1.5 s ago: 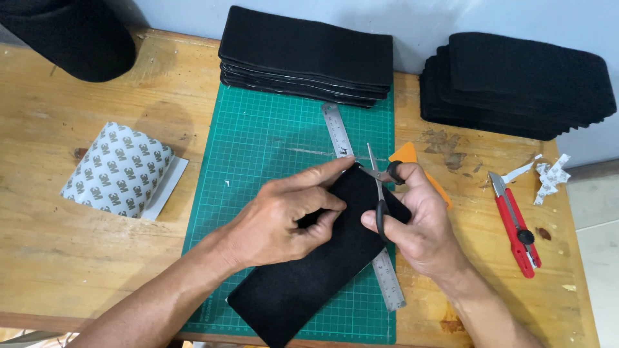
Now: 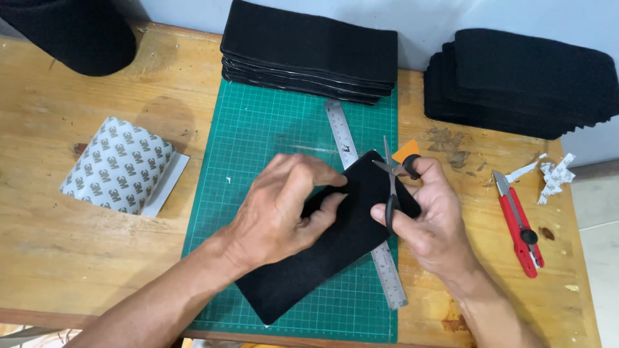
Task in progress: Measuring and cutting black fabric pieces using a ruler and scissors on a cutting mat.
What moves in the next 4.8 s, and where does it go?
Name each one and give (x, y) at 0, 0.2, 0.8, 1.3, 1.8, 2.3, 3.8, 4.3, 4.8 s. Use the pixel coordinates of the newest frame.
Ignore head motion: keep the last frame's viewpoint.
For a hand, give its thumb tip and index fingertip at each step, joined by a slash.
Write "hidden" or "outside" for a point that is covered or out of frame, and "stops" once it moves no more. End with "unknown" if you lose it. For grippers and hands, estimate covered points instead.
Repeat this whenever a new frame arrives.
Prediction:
black rectangular fabric piece: (327, 244) (323, 248) (320, 250) (316, 254) (324, 220) (355, 189) (271, 247) (258, 243) (261, 249)
black-handled scissors: (394, 175) (393, 179) (385, 183) (377, 183) (401, 168) (446, 142) (390, 206) (368, 218) (359, 220)
left hand: (339, 195)/(337, 180) (330, 197)/(334, 186) (330, 195)/(334, 193) (304, 189)/(323, 181) (279, 150)/(288, 145) (306, 162)/(317, 169) (330, 200)/(319, 204) (320, 190)/(321, 196) (327, 198)/(333, 201)
right hand: (377, 211)/(397, 171) (375, 216)/(389, 174) (368, 217)/(388, 180) (362, 217)/(381, 182) (384, 203)/(403, 163) (418, 174)/(448, 143) (382, 244)/(377, 222) (371, 247)/(370, 251) (360, 249)/(357, 251)

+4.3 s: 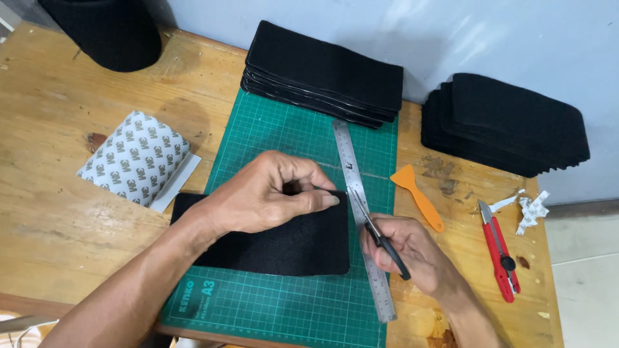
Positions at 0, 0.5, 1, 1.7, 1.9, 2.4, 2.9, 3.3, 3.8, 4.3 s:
black rectangular fabric piece: (271, 245) (273, 250) (272, 251) (270, 250) (269, 252) (285, 238) (300, 249) (305, 247) (313, 251) (314, 253)
black-handled scissors: (373, 230) (365, 232) (362, 233) (362, 232) (365, 231) (403, 207) (403, 208) (387, 217) (384, 224) (382, 220)
left hand: (333, 200)/(333, 206) (340, 208)/(343, 212) (339, 205)/(339, 210) (336, 206)/(335, 212) (336, 208)/(333, 214) (321, 157)/(308, 169) (336, 194)/(327, 171) (332, 185)/(320, 165) (337, 190)/(322, 171) (339, 194)/(325, 175)
right hand: (377, 256)/(371, 263) (367, 256)/(359, 261) (365, 254)/(358, 263) (371, 248)/(376, 271) (362, 255)/(373, 269) (385, 231)/(383, 209) (385, 233)/(385, 213) (382, 244)/(376, 243) (388, 245)/(376, 251) (381, 241)/(379, 253)

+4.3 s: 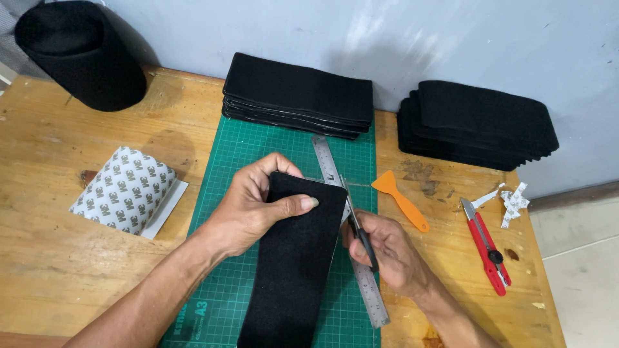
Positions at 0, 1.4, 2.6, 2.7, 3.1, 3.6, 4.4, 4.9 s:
black rectangular fabric piece: (294, 262) (281, 263) (276, 266) stops
right hand: (353, 243)/(358, 257) (354, 247)/(359, 260) (362, 253)/(368, 261) (365, 249)/(370, 261) (372, 248)/(369, 262) (361, 252)/(374, 262) (363, 252)/(369, 262) (368, 251)/(375, 263)

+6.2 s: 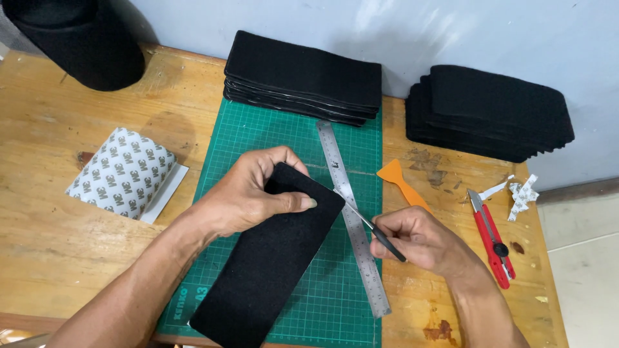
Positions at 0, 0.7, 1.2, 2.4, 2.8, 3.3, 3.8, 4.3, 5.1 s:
black rectangular fabric piece: (270, 257) (270, 258) (270, 258) (268, 258) (270, 272) (270, 273) (277, 268) (264, 281) (279, 257)
black-handled scissors: (371, 225) (370, 229) (368, 227) (379, 208) (372, 189) (370, 187) (393, 180) (338, 215) (397, 176)
left hand: (313, 202)/(305, 188) (314, 203)/(305, 189) (313, 204)/(305, 188) (313, 203)/(305, 187) (322, 219)/(324, 196) (322, 218)/(324, 197) (320, 218)/(321, 198) (330, 227)/(318, 215) (315, 202)/(302, 186)
right hand: (370, 248)/(391, 260) (371, 249)/(381, 259) (369, 250)/(379, 259) (383, 231)/(382, 242) (355, 219)/(373, 193) (353, 211)/(376, 185) (368, 204)/(388, 182) (348, 230)/(362, 209) (378, 204)/(394, 182)

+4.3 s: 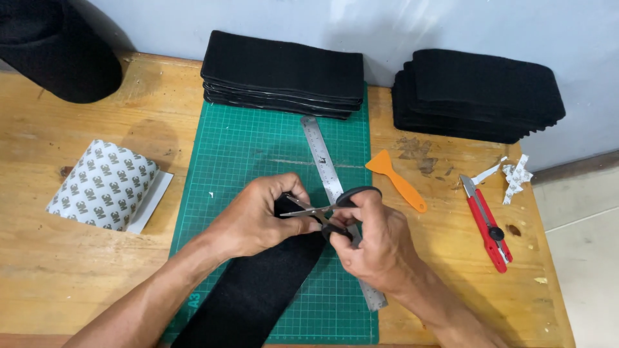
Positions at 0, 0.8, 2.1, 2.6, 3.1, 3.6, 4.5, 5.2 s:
black rectangular fabric piece: (253, 283) (265, 260) (247, 279) stops
black-handled scissors: (325, 212) (383, 168) (347, 190) (328, 208) (327, 208) (327, 207) (326, 206) (322, 199)
left hand: (318, 224)/(304, 213) (297, 201)/(282, 186) (305, 185)/(306, 159) (310, 205)/(308, 167) (304, 200)/(306, 170) (305, 198)/(303, 167) (308, 197)/(300, 163) (301, 180)/(270, 172)
right hand: (337, 226)/(348, 204) (365, 198)/(381, 174) (348, 212)/(375, 180) (333, 233)/(352, 199) (333, 232)/(356, 197) (332, 231)/(356, 196) (331, 231)/(355, 196) (321, 224)/(351, 194)

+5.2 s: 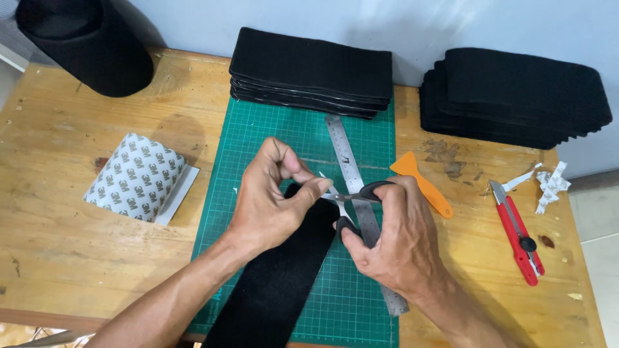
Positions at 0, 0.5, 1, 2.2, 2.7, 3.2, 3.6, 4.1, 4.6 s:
black-handled scissors: (345, 199) (367, 194) (374, 206) (369, 209) (375, 213) (376, 203) (376, 199) (371, 199) (364, 205)
left hand: (326, 180)/(296, 171) (303, 155)/(310, 151) (318, 199)/(329, 175) (336, 216)/(336, 190) (319, 182)/(325, 187) (315, 173)/(310, 175) (310, 178)/(314, 156) (285, 132)/(297, 144) (332, 198)/(339, 171)
right hand: (343, 224)/(376, 195) (356, 217)/(401, 187) (367, 208)/(412, 200) (368, 216)/(403, 197) (368, 207)/(413, 204) (363, 210)/(415, 191) (363, 210)/(411, 183) (361, 212)/(406, 186) (355, 230)/(398, 191)

